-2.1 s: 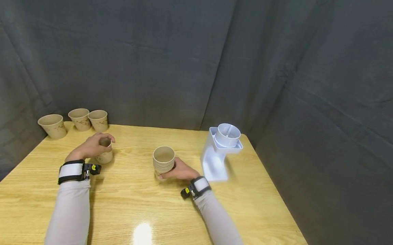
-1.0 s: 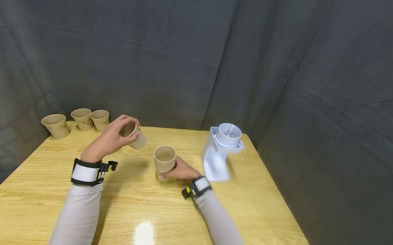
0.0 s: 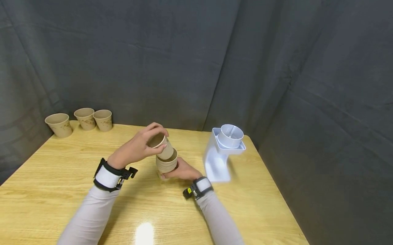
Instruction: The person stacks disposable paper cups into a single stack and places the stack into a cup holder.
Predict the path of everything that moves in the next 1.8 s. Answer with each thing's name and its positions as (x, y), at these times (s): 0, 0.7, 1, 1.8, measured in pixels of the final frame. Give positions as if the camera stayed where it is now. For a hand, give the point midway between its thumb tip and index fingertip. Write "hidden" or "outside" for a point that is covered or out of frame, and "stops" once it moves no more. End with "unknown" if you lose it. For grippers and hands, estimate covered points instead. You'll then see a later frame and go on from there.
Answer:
brown paper cup: (161, 146) (166, 151) (168, 155) hidden
left hand: (168, 143) (177, 151) (179, 157) (179, 152)

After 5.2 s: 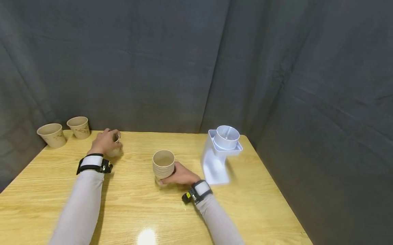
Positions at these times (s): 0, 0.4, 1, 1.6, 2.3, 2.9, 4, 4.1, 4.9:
brown paper cup: (115, 144) (117, 151) (122, 153) (138, 142) (152, 144) (154, 146) (165, 159) (166, 161) hidden
left hand: (120, 142) (123, 149) (129, 150) (144, 139) (158, 143) (160, 144) (175, 161) (175, 162) (168, 158)

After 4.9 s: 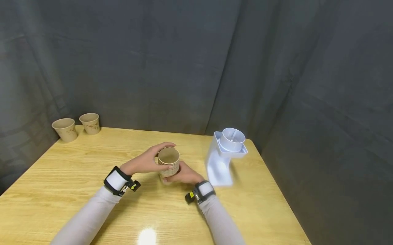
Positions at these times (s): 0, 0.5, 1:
left hand: (174, 157) (135, 143) (92, 128)

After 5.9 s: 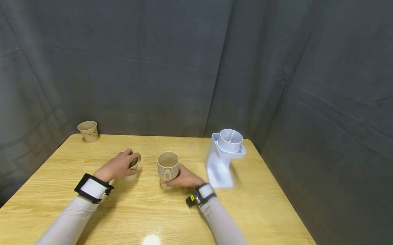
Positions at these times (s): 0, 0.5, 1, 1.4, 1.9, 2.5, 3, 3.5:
brown paper cup: (130, 168) (136, 169) (142, 160) (147, 148) (156, 147) (166, 155) (167, 156) (170, 163)
left hand: (138, 168) (144, 167) (149, 157) (152, 146) (160, 146) (174, 153) (179, 154) (181, 161)

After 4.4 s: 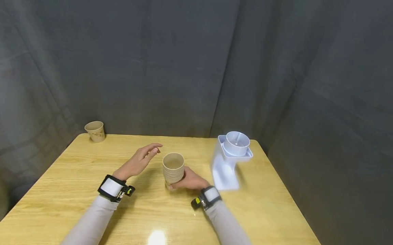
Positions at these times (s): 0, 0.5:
left hand: (160, 148) (130, 137)

